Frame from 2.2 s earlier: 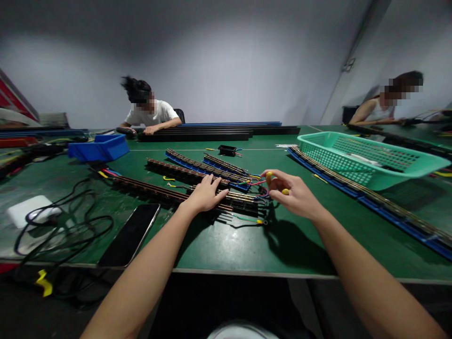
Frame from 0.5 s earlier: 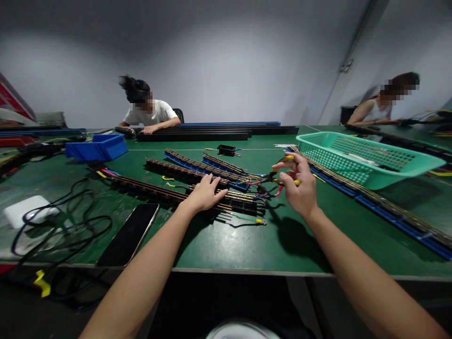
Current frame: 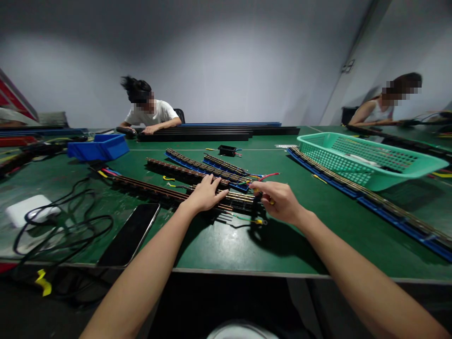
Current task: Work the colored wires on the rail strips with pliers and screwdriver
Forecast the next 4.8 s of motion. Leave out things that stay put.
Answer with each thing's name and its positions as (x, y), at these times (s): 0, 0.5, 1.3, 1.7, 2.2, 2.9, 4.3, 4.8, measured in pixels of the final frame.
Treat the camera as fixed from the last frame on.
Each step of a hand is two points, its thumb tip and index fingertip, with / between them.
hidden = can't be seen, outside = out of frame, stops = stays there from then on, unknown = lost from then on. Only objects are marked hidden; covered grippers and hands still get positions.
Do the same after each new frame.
yellow-handled pliers: (259, 198) (278, 176) (244, 200) (247, 199) (275, 179) (257, 196) (289, 177) (290, 180)
right hand: (263, 196)/(250, 189) (276, 181)/(278, 164) (252, 204)/(236, 198) (252, 200)/(240, 191) (280, 182)/(281, 162) (261, 185)/(259, 177) (291, 178)/(293, 152) (290, 179)/(293, 157)

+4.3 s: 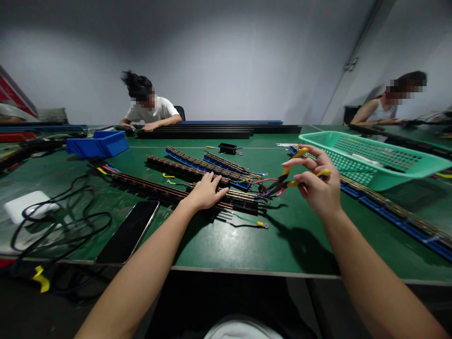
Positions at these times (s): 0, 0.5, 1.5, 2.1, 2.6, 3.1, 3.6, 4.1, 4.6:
yellow-handled pliers: (291, 175) (292, 178) (254, 209) (285, 177) (273, 181) (261, 185) (242, 200) (257, 192) (273, 182)
right hand: (293, 176)/(296, 150) (293, 177)/(296, 155) (259, 220)/(231, 207) (281, 183)/(281, 165) unknown

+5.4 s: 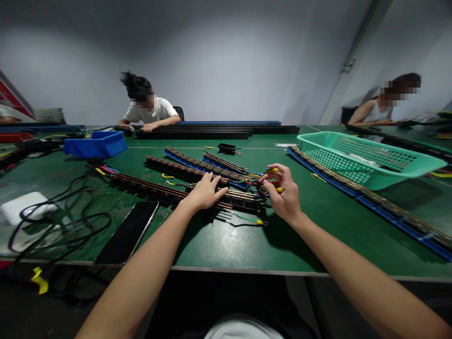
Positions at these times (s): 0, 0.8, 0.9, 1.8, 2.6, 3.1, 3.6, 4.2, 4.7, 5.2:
yellow-handled pliers: (270, 180) (263, 187) (267, 184) (269, 181) (271, 182) (277, 183) (261, 195) stops
right hand: (264, 182)/(269, 168) (260, 191)/(256, 179) (262, 189)/(261, 177) (263, 183)/(268, 172) (277, 178)/(280, 164) (287, 178)/(289, 159) (270, 184)/(266, 169) (261, 181)/(265, 177) (266, 176)/(269, 182) (266, 179)/(268, 178)

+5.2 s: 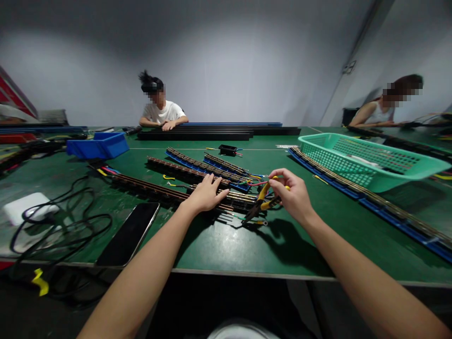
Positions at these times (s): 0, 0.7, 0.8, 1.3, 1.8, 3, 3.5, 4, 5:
yellow-handled pliers: (261, 200) (263, 198) (263, 198) (262, 198) (252, 208) (247, 181) (242, 175) (242, 178) (242, 191)
right hand: (268, 181)/(270, 180) (269, 184)/(269, 181) (269, 186)/(269, 181) (266, 193)/(265, 178) (259, 202)/(256, 190) (272, 172)/(273, 174) (257, 183)/(247, 180) (258, 182)/(248, 183) (247, 214)/(247, 184)

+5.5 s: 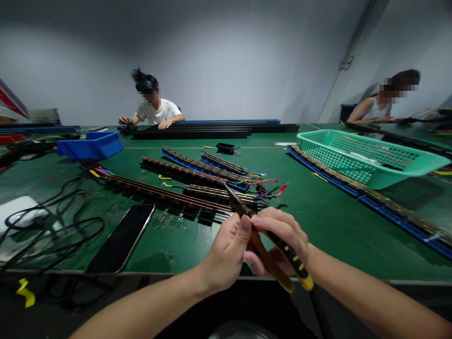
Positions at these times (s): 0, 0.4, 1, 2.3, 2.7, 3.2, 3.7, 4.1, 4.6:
yellow-handled pliers: (260, 235) (284, 241) (301, 223) (295, 223) (292, 214) (293, 211) (279, 225) (297, 206) (268, 216)
left hand: (254, 218)/(262, 234) (266, 226)/(275, 260) (225, 209)/(219, 195) (243, 218)/(236, 196) stops
right hand: (247, 252)/(254, 223) (271, 243)/(273, 232) (294, 222)/(303, 205) (288, 227)/(295, 208) (285, 215)/(292, 197) (287, 210)/(296, 195) (275, 227)/(267, 210) (290, 211)/(298, 189) (273, 226)/(250, 209)

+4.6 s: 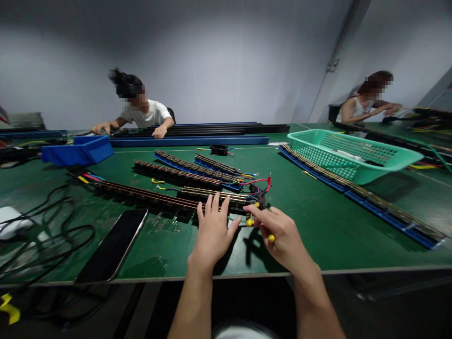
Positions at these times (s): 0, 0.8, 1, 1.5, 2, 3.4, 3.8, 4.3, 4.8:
yellow-handled pliers: (260, 215) (280, 207) (287, 210) (264, 185) (241, 190) (261, 183) (247, 195) (264, 185) (262, 166)
right hand: (265, 224)/(243, 209) (276, 211)/(281, 196) (284, 209)/(287, 193) (257, 188)/(262, 168) (235, 197)/(231, 179) (256, 186)/(259, 174) (250, 204)/(236, 189) (261, 192)/(258, 174) (259, 168)/(259, 158)

